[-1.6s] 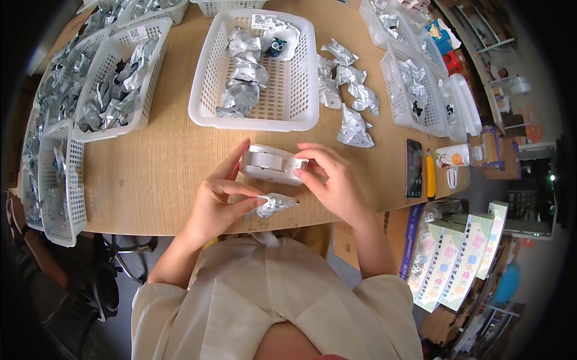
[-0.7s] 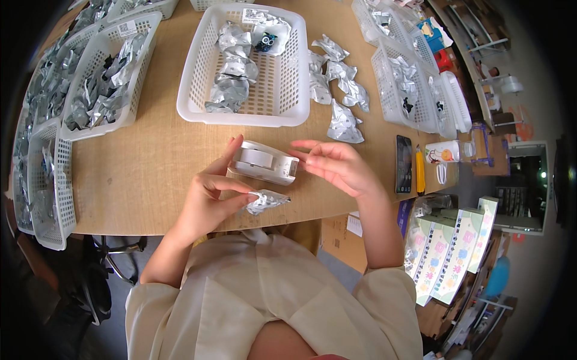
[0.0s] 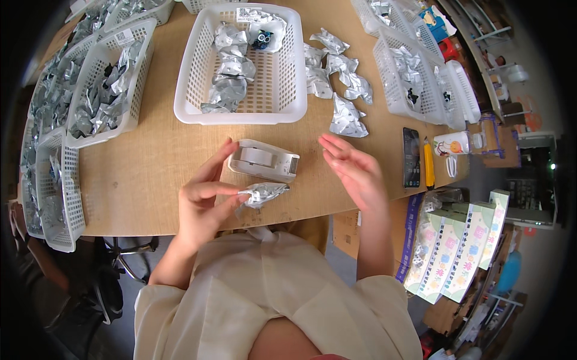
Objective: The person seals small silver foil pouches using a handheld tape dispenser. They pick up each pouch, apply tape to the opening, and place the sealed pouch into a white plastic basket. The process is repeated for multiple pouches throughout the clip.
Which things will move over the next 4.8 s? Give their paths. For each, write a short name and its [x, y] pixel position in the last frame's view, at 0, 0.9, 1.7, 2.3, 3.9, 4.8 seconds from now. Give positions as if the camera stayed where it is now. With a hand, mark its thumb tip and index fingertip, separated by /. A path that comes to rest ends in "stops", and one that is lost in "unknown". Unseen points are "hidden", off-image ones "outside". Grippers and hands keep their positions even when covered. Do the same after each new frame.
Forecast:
silver foil pouch: [262, 193] [269, 189] [244, 176] [259, 204] [251, 172] [256, 176]
left hand: [244, 197]/[246, 191] [253, 216]/[242, 227] [215, 172]/[216, 172] [246, 198]/[248, 199] [235, 195]/[234, 187] [227, 187]/[225, 189]
right hand: [333, 162]/[332, 161] [286, 189]/[295, 160] [317, 171]/[327, 145] [292, 156]/[293, 155] [251, 188]/[254, 186] [237, 195]/[243, 171]

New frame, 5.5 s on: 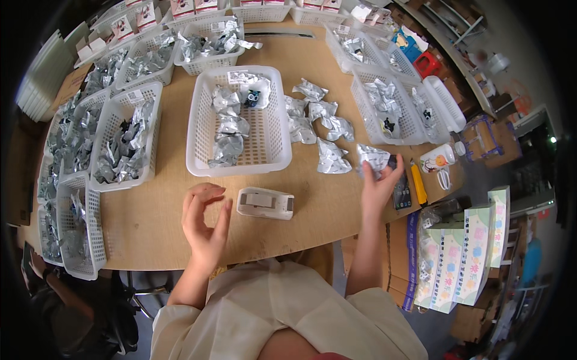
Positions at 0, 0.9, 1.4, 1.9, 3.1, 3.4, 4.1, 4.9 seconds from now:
silver foil pouch: [226, 150] [227, 149] [221, 155] [241, 192] [253, 220] [259, 219] [258, 217] [246, 209]
left hand: [227, 203]/[220, 188] [201, 173]/[199, 169] [216, 187]/[194, 157] [257, 204]/[231, 194] [261, 238]/[260, 215] [266, 234]/[259, 204] [262, 222]/[263, 207] [246, 210]/[243, 193]
right hand: [362, 166]/[391, 155] [254, 153]/[243, 138] [249, 167]/[254, 159] [255, 214]/[262, 190] [277, 227]/[278, 226] [273, 230]/[275, 219] [259, 239]/[262, 210] [263, 231]/[270, 208]

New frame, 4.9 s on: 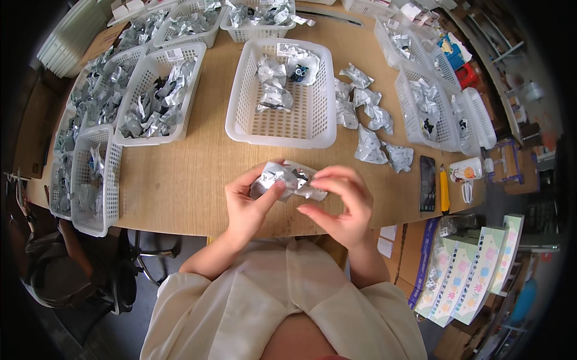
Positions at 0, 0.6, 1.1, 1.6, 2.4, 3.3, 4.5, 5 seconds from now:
silver foil pouch: [287, 182] [289, 188] [295, 191] [297, 208] [299, 218] [308, 210] [310, 185] [306, 187]
left hand: [282, 183]/[281, 165] [292, 186]/[292, 172] [282, 178]/[286, 171] [273, 192]/[279, 184] [272, 200]/[283, 192] [296, 204]/[296, 200] [294, 196]/[288, 194] [283, 190]/[285, 183]
right hand: [298, 207]/[311, 184] [310, 183]/[313, 179] [310, 191]/[318, 186] [316, 187]/[315, 176] [318, 199]/[309, 193] [318, 207]/[321, 201] [330, 181]/[329, 174] [332, 178]/[324, 176]

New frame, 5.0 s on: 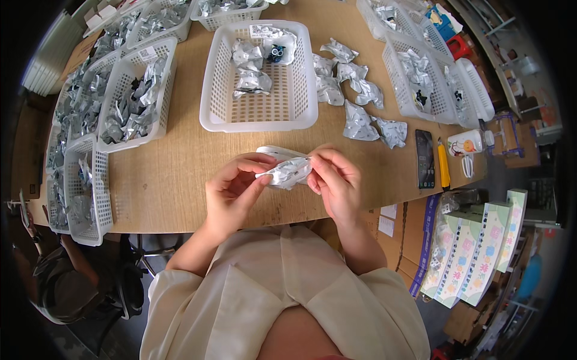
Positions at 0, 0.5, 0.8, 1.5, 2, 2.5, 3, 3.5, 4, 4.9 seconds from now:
white tape dispenser: [281, 154] [282, 164] [279, 165] [286, 166] [284, 162] [284, 162] [284, 162] [282, 167] [285, 166] [280, 158]
silver foil pouch: [288, 173] [275, 197] [277, 205] [278, 207] [279, 189] [280, 185] [274, 184] [280, 210] [283, 212] [279, 180]
left hand: [265, 178]/[266, 171] [257, 193]/[259, 189] [262, 200]/[263, 197] [260, 202]/[259, 199] [255, 198]/[252, 199] [263, 202]/[261, 204] [248, 181]/[246, 181] [264, 203]/[262, 202] [269, 206]/[266, 206] [259, 194]/[258, 195]
right hand: [317, 161]/[308, 159] [314, 162]/[312, 154] [310, 163]/[312, 162] [321, 170]/[320, 173] [319, 190]/[323, 188] [294, 184]/[307, 173] [305, 188]/[322, 159] [309, 164]/[312, 160] [316, 162]/[321, 166] [316, 193]/[320, 192]

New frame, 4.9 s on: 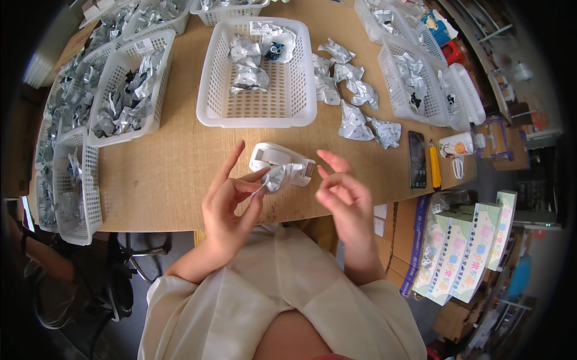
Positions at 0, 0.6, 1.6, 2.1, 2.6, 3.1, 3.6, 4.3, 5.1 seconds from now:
silver foil pouch: [278, 177] [286, 167] [284, 176] [284, 181] [289, 183] [297, 179] [301, 179] [376, 116] [377, 118]
silver foil pouch: [250, 79] [250, 79] [250, 79] [250, 79] [250, 79] [250, 79] [250, 79] [250, 79] [252, 61]
left hand: [257, 192]/[256, 192] [268, 193]/[265, 192] [259, 177]/[257, 174] [267, 178]/[268, 165] [255, 164]/[272, 165] [266, 165]/[268, 159] [273, 179]/[270, 175] [222, 112]/[221, 94] [253, 80]/[251, 55]
right hand: [315, 192]/[319, 191] [277, 183]/[292, 180] [293, 176]/[297, 151] [279, 195]/[290, 168] [296, 200]/[299, 169] [305, 193]/[309, 162] [312, 179]/[322, 162] [382, 119]/[396, 107] [376, 150]/[388, 139]

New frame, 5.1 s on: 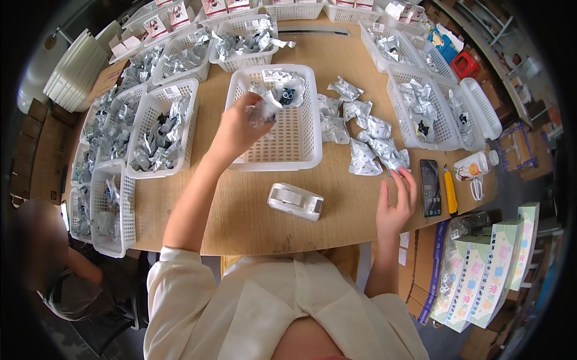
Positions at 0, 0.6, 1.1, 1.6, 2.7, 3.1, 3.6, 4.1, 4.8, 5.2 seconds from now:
silver foil pouch: [264, 110] [279, 209] [279, 220] [271, 211] [280, 220] [284, 220] [287, 219] [285, 219] [288, 216] [290, 211]
left hand: [267, 126]/[263, 103] [273, 221]/[270, 191] [254, 220]/[282, 209] [272, 221]/[260, 200] [276, 228]/[278, 211] [282, 228]/[285, 213] [285, 225]/[290, 211] [288, 227]/[290, 213] [285, 224]/[288, 212] [283, 215]/[288, 204]
right hand: [382, 183]/[393, 172] [282, 225]/[291, 192] [293, 217]/[297, 177] [284, 230]/[296, 197] [296, 225]/[289, 208] [289, 231]/[286, 211] [291, 229]/[289, 212] [290, 229]/[290, 217] [291, 227]/[291, 213] [289, 229]/[291, 207]

